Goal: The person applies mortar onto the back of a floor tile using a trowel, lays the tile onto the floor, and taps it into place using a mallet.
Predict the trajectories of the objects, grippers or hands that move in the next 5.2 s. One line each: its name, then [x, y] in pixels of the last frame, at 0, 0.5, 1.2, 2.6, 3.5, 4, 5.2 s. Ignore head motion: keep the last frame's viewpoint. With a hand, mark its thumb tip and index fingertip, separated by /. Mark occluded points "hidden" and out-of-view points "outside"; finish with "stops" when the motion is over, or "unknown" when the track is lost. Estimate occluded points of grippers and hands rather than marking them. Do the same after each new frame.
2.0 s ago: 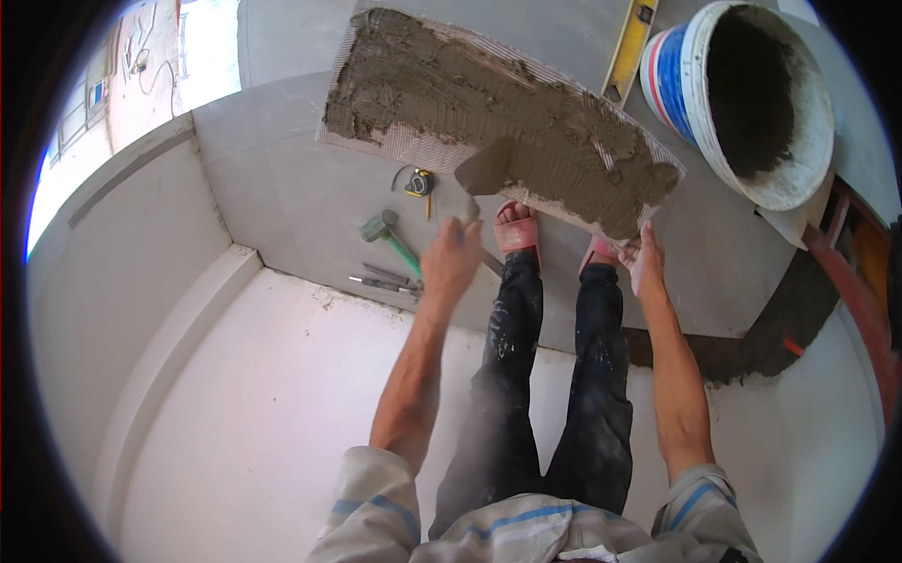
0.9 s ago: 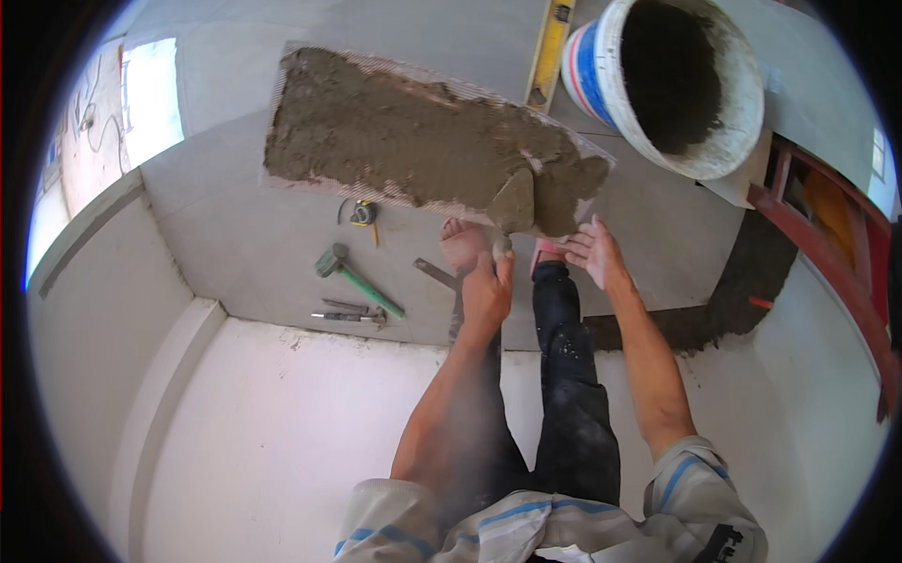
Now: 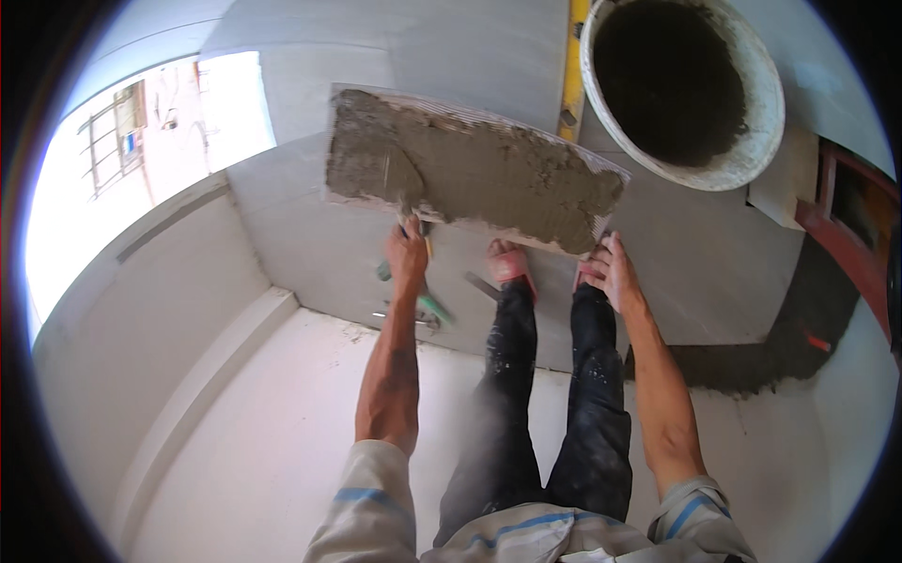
large grey rectangular floor tile: [476, 169] [518, 166] [478, 151] outside hidden hidden [773, 541]
pointed metal trowel: [403, 186] [647, 94] [669, 144] hidden hidden hidden hidden
left hand: [413, 215]/[410, 227] [656, 147]/[660, 115] [352, 135]/[327, 150] [511, 70]/[508, 93] unknown
right hand: [617, 231]/[596, 236] [632, 248]/[613, 244] [662, 207]/[643, 210] outside outside [451, 544]/[485, 555] [551, 497]/[548, 464]

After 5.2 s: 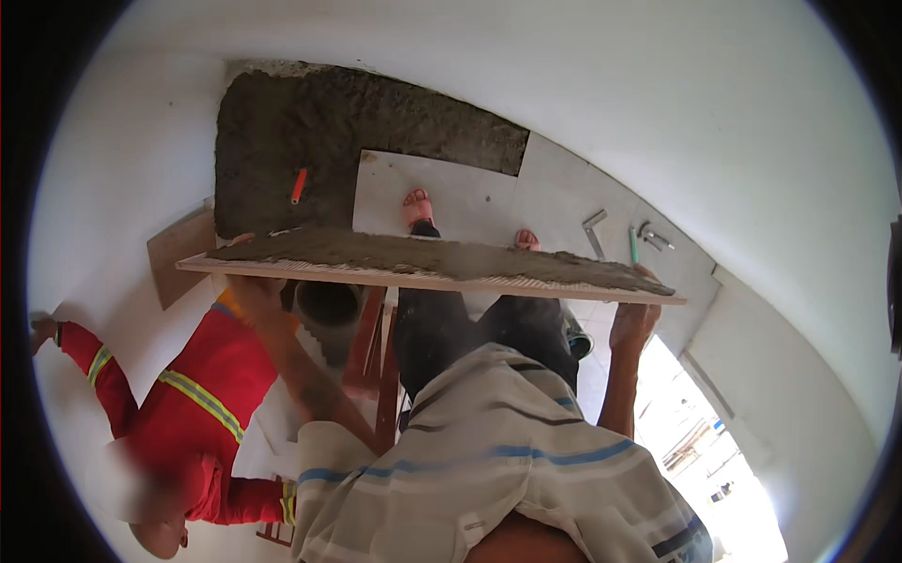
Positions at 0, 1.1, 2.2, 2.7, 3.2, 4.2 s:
large grey rectangular floor tile: [430, 267] [457, 287] [293, 321] [332, 306] [378, 250] [456, 131]
left hand: [228, 253]/[241, 237] [259, 313]/[267, 298] [201, 391]/[206, 381] [212, 349]/[219, 333] [193, 276]/[199, 262] [358, 116]/[347, 117]
right hand: [647, 285]/[640, 268] [660, 261]/[644, 251] [586, 154]/[567, 155] [627, 222]/[613, 215] [603, 237]/[600, 231] [566, 162]/[563, 168]

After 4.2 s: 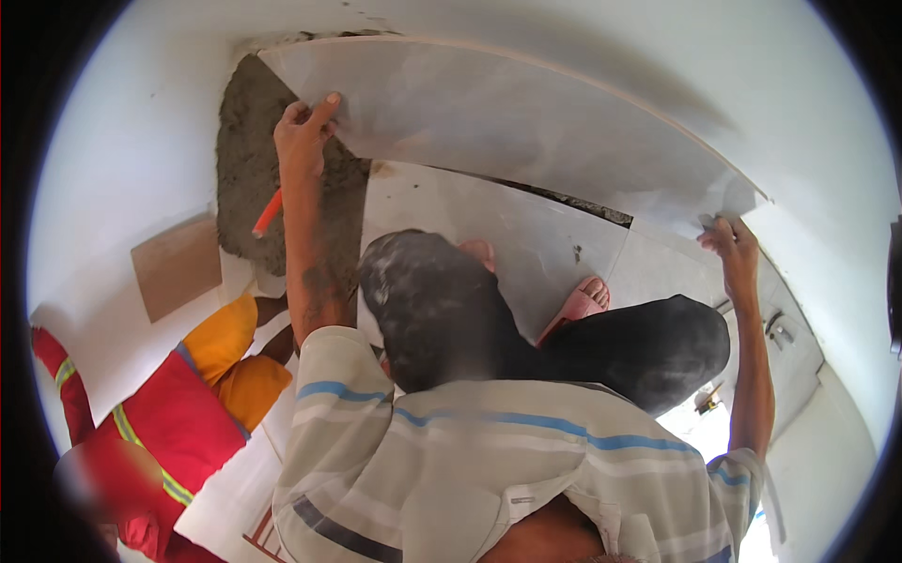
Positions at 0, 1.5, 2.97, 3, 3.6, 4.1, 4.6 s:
large grey rectangular floor tile: [521, 124] [522, 141] [516, 134] [515, 134] [528, 130] [539, 144] [535, 137]
left hand: [332, 94]/[323, 100] [370, 93]/[356, 101] [401, 97]/[378, 95] [401, 100]/[374, 97] [410, 102]/[380, 95] [453, 166]/[435, 119] [488, 189]/[497, 136]
right hand: [722, 215]/[711, 223] [642, 203]/[641, 209] [638, 212]/[651, 206] [635, 211]/[651, 210] [635, 215]/[651, 209] [644, 221]/[664, 197] [572, 215]/[586, 172]

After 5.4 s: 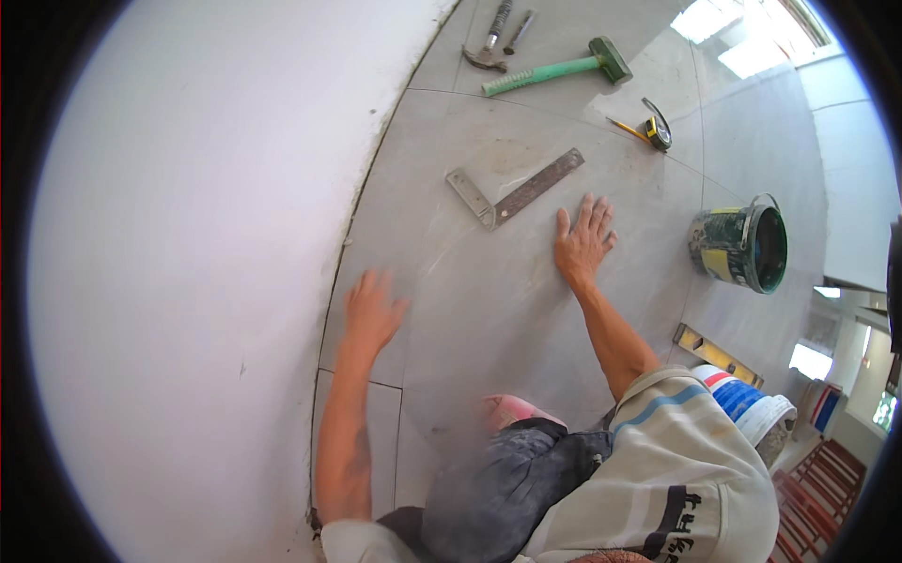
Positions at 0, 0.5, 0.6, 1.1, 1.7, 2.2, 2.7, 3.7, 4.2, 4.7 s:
green-handled rubber mallet: [564, 69] [576, 66] [573, 74] [426, 234] [376, 540] outside [366, 513] [356, 543] [385, 489] [389, 488]
left hand: [401, 300]/[384, 269] [532, 99]/[534, 77] [537, 95]/[533, 76] [431, 309]/[411, 289] [411, 533]/[420, 538] outside [393, 509]/[406, 509] [392, 533]/[398, 524] [409, 491]/[410, 491] [412, 492]/[423, 493]
right hand: [562, 213]/[593, 195] [558, 218]/[590, 197] [557, 216]/[588, 197] [564, 198]/[600, 181] [417, 327]/[401, 297] [374, 430]/[342, 423] unknown

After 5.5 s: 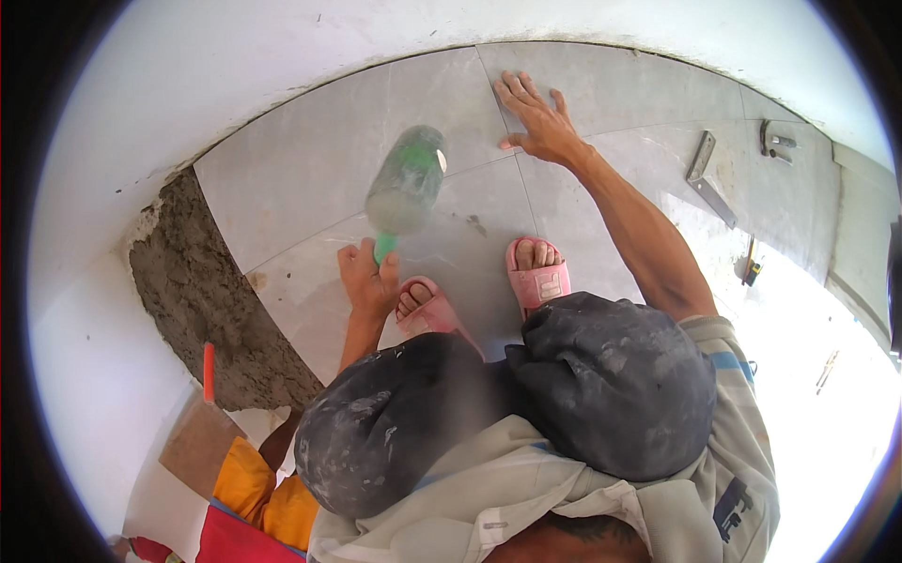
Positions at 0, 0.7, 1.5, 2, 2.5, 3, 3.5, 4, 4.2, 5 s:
green-handled rubber mallet: [393, 218] [380, 202] [368, 194] [342, 246] stops
left hand: [394, 248]/[383, 252] [383, 231]/[375, 249] [388, 223]/[383, 241] [345, 252]/[307, 254] [295, 250]/[264, 270] [296, 248]/[265, 271] [308, 258]/[269, 271] [344, 272]/[314, 260] [351, 274]/[323, 260] [285, 284]/[273, 267]
right hand: [508, 143]/[498, 83] [519, 150]/[483, 95] [525, 147]/[480, 89] [539, 144]/[505, 70] stops

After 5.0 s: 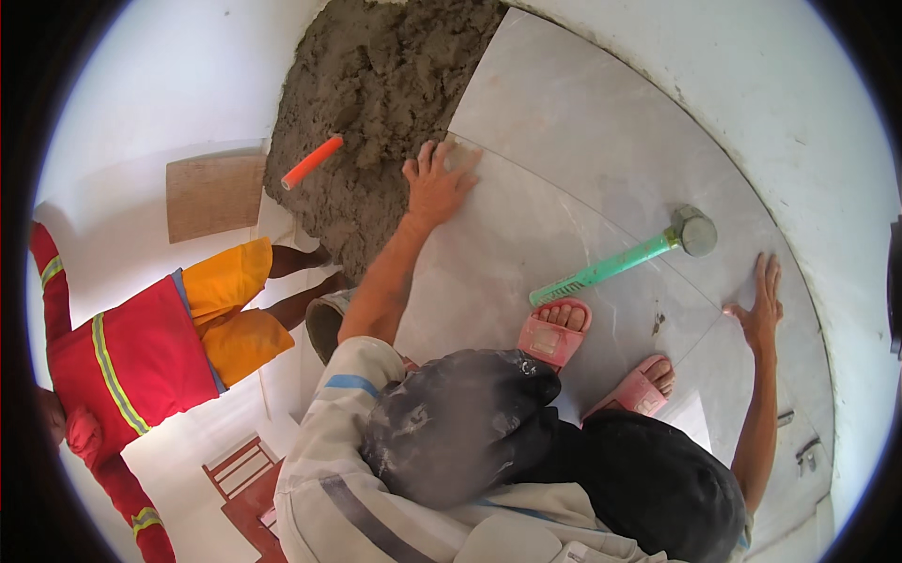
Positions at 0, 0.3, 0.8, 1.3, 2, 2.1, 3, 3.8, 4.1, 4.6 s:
green-handled rubber mallet: [637, 255] [637, 255] [637, 255] [637, 255] [637, 255] [668, 261] [795, 417] [740, 363] [732, 359] [731, 358]
left hand: [471, 175]/[479, 152] [451, 159]/[462, 139] [422, 176]/[407, 167] [448, 217]/[428, 206] [628, 286]/[642, 233] [627, 294]/[639, 241] [624, 359]/[657, 345] [583, 242]/[580, 202] [464, 171]/[449, 140] [425, 200]/[409, 199]
right hand: [728, 311]/[764, 252] [727, 310]/[766, 254] [733, 308]/[766, 251] [718, 290]/[755, 270] [694, 311]/[697, 299] [696, 295]/[694, 285] [804, 384]/[808, 376] [754, 315]/[765, 303] [742, 312]/[756, 298] [735, 317]/[749, 303]

